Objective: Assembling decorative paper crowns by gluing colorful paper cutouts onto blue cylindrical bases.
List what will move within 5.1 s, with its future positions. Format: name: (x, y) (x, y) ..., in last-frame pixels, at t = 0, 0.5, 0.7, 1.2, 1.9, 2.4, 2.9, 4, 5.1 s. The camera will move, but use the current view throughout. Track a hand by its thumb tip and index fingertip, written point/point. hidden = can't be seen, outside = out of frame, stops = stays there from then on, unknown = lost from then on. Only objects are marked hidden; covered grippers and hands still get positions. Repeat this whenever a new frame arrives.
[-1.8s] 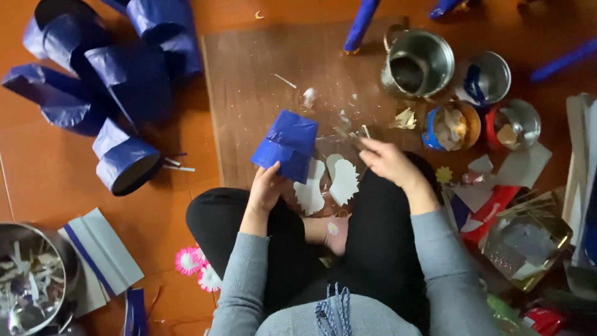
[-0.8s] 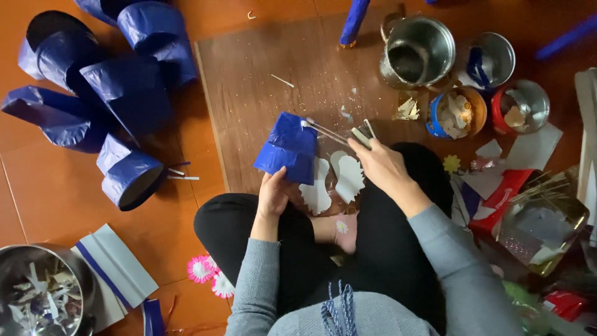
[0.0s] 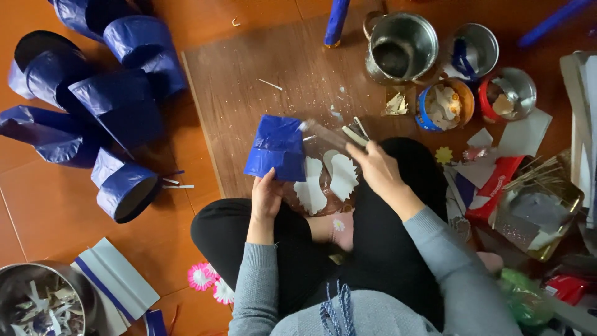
blue paper crown base: (277, 148) (278, 149) (275, 149) (273, 162) (261, 152) (265, 160) stops
glue applicator stick: (328, 135) (298, 121) (302, 144) (411, 57) (423, 73) stops
red and yellow paper wing cutout: hidden hidden hidden hidden hidden hidden hidden (322, 163) (333, 153)
yellow fan-shaped cutout with white back: (342, 175) (342, 175) (342, 175) (342, 175) (342, 175) (298, 183) (314, 186) hidden (315, 186)
left hand: (271, 169)/(269, 164) (272, 170)/(269, 164) (268, 169)/(265, 162) (277, 185)/(276, 172) (270, 189)/(271, 179) (329, 196)/(313, 185) (309, 201)/(306, 192) (304, 217)/(306, 212) (285, 206)/(300, 209)
right hand: (364, 160)/(344, 146) (325, 144)/(320, 139) (345, 161)/(328, 152) (424, 67)/(427, 58) (332, 154)/(332, 144) (324, 162)/(332, 150) (325, 171)/(331, 142) (315, 166)/(324, 141) (334, 150)/(334, 146)

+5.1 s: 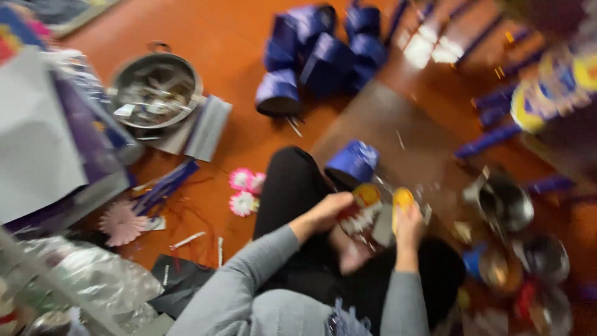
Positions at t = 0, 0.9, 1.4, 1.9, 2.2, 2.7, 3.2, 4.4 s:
red and yellow paper wing cutout: (359, 200) (355, 121) (367, 129) (370, 128) (370, 130) (371, 130) (370, 127) (364, 137)
red and yellow paper wing cutout: (402, 207) (401, 174) (388, 143) (386, 143) (386, 143) (386, 143) (372, 149) (372, 149)
yellow fan-shaped cutout with white back: (359, 220) (359, 220) (359, 220) (359, 220) (359, 220) (359, 220) (359, 220) (358, 196)
left hand: (355, 197)/(359, 209) (348, 125)/(345, 126) (360, 131)/(358, 129) (365, 130)/(365, 127) (365, 132)/(364, 130) (366, 131)/(364, 129) (369, 134)/(358, 122) (372, 182)/(380, 176)
right hand: (406, 206)/(406, 205) (404, 173)/(403, 176) (388, 144)/(390, 148) (384, 145)/(389, 146) (385, 144)/(389, 146) (386, 144)/(390, 148) (395, 154)/(397, 156) (487, 212)/(485, 212)

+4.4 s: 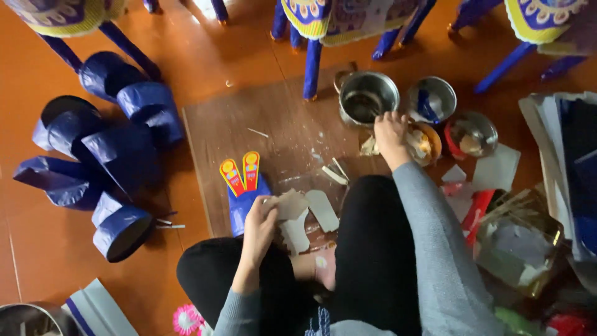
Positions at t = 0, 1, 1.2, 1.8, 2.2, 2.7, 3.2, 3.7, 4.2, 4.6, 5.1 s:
glue applicator stick: hidden (299, 210) (296, 224) (308, 214) (303, 237) (295, 243) (354, 174) (405, 116) stops
yellow fan-shaped cutout with white back: (288, 205) (265, 198) (264, 210) (273, 223) (262, 215) (264, 211) (259, 206) (230, 177) (252, 171) (249, 182) (264, 181)
left hand: (277, 212)/(277, 201) (240, 214)/(254, 202) (203, 234)/(242, 212) (250, 222)/(256, 208) (239, 215)/(244, 201) (237, 213)/(249, 207) (232, 209)/(243, 202) (216, 193)/(191, 169) (229, 183)/(227, 186) (234, 185)/(226, 178) (245, 186)/(237, 188)
right hand: (379, 121)/(378, 121) (330, 235)/(319, 225) (331, 241)/(318, 235) (341, 235)/(329, 226) (337, 247)/(324, 242) (331, 249)/(320, 247) (376, 123)/(385, 119) (238, 182)/(239, 180) (262, 172)/(267, 175) (258, 175)/(259, 174) (275, 174)/(284, 175)

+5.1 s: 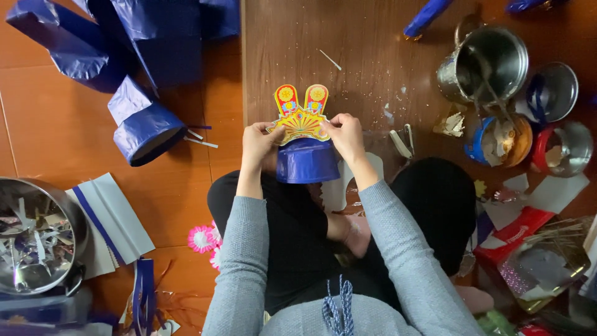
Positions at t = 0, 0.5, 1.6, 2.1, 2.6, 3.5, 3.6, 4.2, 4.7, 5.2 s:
glue applicator stick: (494, 101) (494, 101) (494, 101) (494, 101) (494, 101) hidden hidden (387, 155) (371, 215) (334, 224)
yellow fan-shaped cutout with white back: (301, 127) (302, 128) (300, 128) (300, 129) (284, 143) stops
yellow fan-shaped cutout with white back: (336, 191) (336, 191) (336, 191) (336, 191) (336, 191) (347, 195) (349, 203) (311, 176) (313, 181) (277, 160)
left hand: (285, 128)/(274, 128) (289, 133)/(279, 135) (292, 137)/(295, 119) (290, 141)/(292, 118) (270, 137)/(264, 119) (333, 190)/(338, 187) (335, 194)/(338, 195) (299, 181)/(297, 164) (298, 187)/(286, 162) (272, 170)/(277, 158)
right hand: (320, 124)/(328, 128) (319, 126)/(327, 131) (311, 135)/(303, 121) (312, 136)/(304, 119) (351, 151)/(356, 151) (404, 128)/(410, 120) (435, 120)/(444, 113) (409, 199)/(404, 186) (384, 226)/(374, 215) (367, 239)/(358, 232)

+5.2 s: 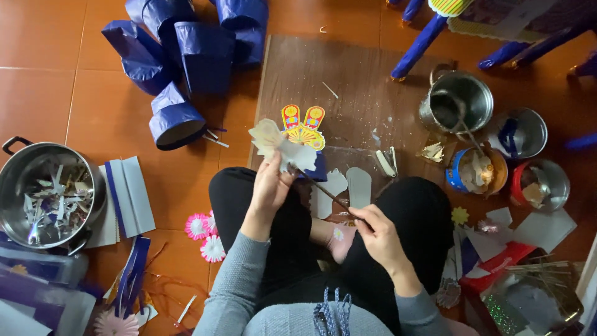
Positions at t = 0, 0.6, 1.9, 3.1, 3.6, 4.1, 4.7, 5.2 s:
blue paper crown base: (312, 163) (312, 163) (312, 163) (323, 133) (323, 134) (320, 123) (337, 158) (338, 165)
glue applicator stick: (326, 192) (352, 193) (466, 132) stops
yellow fan-shaped cutout with white back: (283, 147) (278, 147) (300, 154) (314, 159) (316, 153) outside stops
left hand: (278, 151)/(282, 144) (272, 148)/(276, 137) (290, 197)/(302, 186) (289, 150)/(295, 152) (288, 147)/(294, 146) (293, 144)/(302, 141) (338, 202)/(344, 219) (323, 162)/(338, 135)
right hand: (355, 220)/(347, 211) (370, 216)/(359, 204) (320, 160)/(326, 158) (354, 155)/(359, 137) (356, 156)/(353, 138) (329, 156)/(325, 160) (363, 148)/(342, 137) (357, 154)/(338, 149)

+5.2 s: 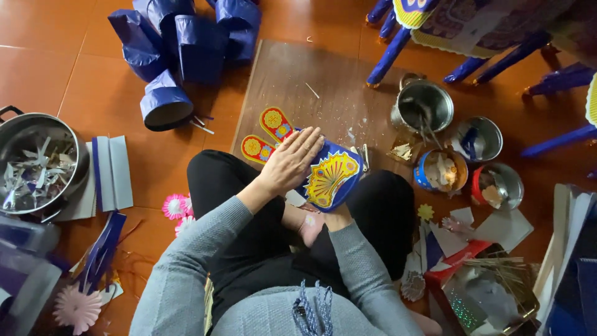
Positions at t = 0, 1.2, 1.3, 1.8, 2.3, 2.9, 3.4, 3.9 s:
blue paper crown base: (322, 168) (311, 175) (304, 160) (291, 73) (341, 12) (339, 18) stops
blue paper crown base: (239, 28) (239, 28) (239, 28) (239, 28) (239, 28) (239, 28) (274, 93) (287, 163)
left hand: (307, 163)/(323, 137) (285, 163)/(279, 156) (280, 146)/(274, 141) (269, 102)/(246, 85) (269, 103)/(267, 95) (269, 97)/(272, 105) (281, 118)/(259, 92) (276, 179)/(272, 153)
right hand: (341, 160)/(323, 154) (337, 166)/(327, 168) (332, 161)/(324, 163) (297, 95)/(301, 92) (335, 14)/(341, 15) outside (269, 90)/(275, 88) (406, 146)/(426, 128)

